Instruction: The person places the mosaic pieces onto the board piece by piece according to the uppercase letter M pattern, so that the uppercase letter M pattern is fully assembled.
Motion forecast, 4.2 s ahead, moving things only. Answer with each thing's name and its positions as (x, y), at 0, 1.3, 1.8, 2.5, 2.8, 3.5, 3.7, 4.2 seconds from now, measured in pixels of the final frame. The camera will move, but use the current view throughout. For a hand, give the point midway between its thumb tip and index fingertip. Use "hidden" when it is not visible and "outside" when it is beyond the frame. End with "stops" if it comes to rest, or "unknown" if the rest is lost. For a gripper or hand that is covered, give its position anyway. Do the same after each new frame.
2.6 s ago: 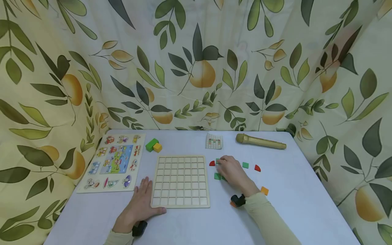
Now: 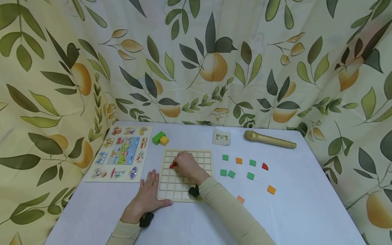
green square tile: (225, 157) (225, 157) (227, 156) (213, 155) (197, 159) (180, 164) stops
right hand: (181, 166) (225, 154) (231, 157) (217, 157) (203, 160) (187, 166) stops

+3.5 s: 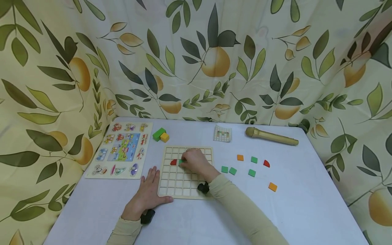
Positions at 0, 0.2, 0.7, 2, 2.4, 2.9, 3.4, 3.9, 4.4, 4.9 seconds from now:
orange square tile: (240, 157) (240, 157) (240, 157) (240, 157) (238, 156) (221, 155) (197, 160) (188, 161) stops
right hand: (188, 163) (187, 163) (188, 160) (247, 158) (246, 157) (228, 155) (204, 160) (195, 161) (195, 162) (221, 156)

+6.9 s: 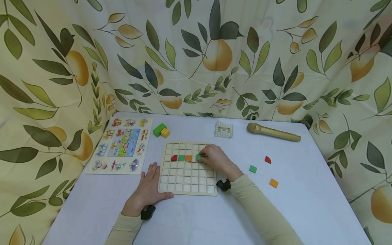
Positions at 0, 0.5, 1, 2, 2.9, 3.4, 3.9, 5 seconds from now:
red quarter-circle tile: (268, 160) (268, 160) (268, 160) (265, 157) (204, 157) stops
green square tile: (225, 165) (225, 165) (225, 165) (225, 165) hidden hidden (226, 163) (182, 160)
right hand: (206, 158) (201, 158) (232, 153) (269, 158) (210, 158) (209, 156) (229, 163) (190, 162)

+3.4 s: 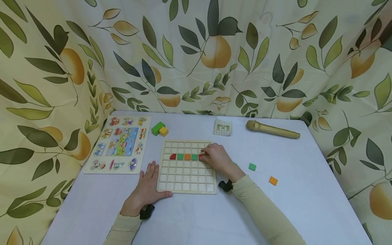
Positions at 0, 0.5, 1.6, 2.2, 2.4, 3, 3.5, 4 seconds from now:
green square tile: hidden (226, 161) (181, 158) (172, 162) stops
green square tile: (233, 165) (233, 165) (233, 165) (233, 165) (233, 165) (232, 164) (232, 163) (205, 159)
right hand: (208, 155) (228, 161) (189, 161) (178, 162) (180, 161) (232, 160) (239, 164) (211, 160)

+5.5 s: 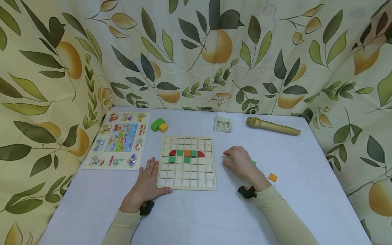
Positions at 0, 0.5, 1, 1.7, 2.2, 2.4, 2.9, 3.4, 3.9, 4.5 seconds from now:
green square tile: (254, 163) (252, 162) (252, 162) (216, 156) (202, 160) stops
right hand: (230, 158) (256, 163) (258, 164) (222, 158) (209, 160) (208, 160) (208, 160) (223, 162) (245, 177) (253, 189)

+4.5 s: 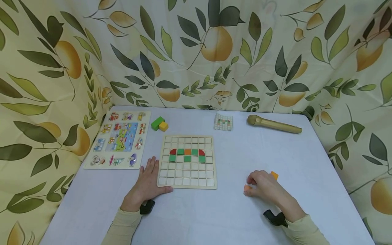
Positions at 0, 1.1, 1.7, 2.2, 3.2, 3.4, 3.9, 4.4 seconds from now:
orange square tile: (247, 189) (197, 158) (174, 162) (172, 164) stops
right hand: (254, 188) (203, 158) (181, 163) (177, 166) (211, 165) (228, 164) (272, 170) (281, 178)

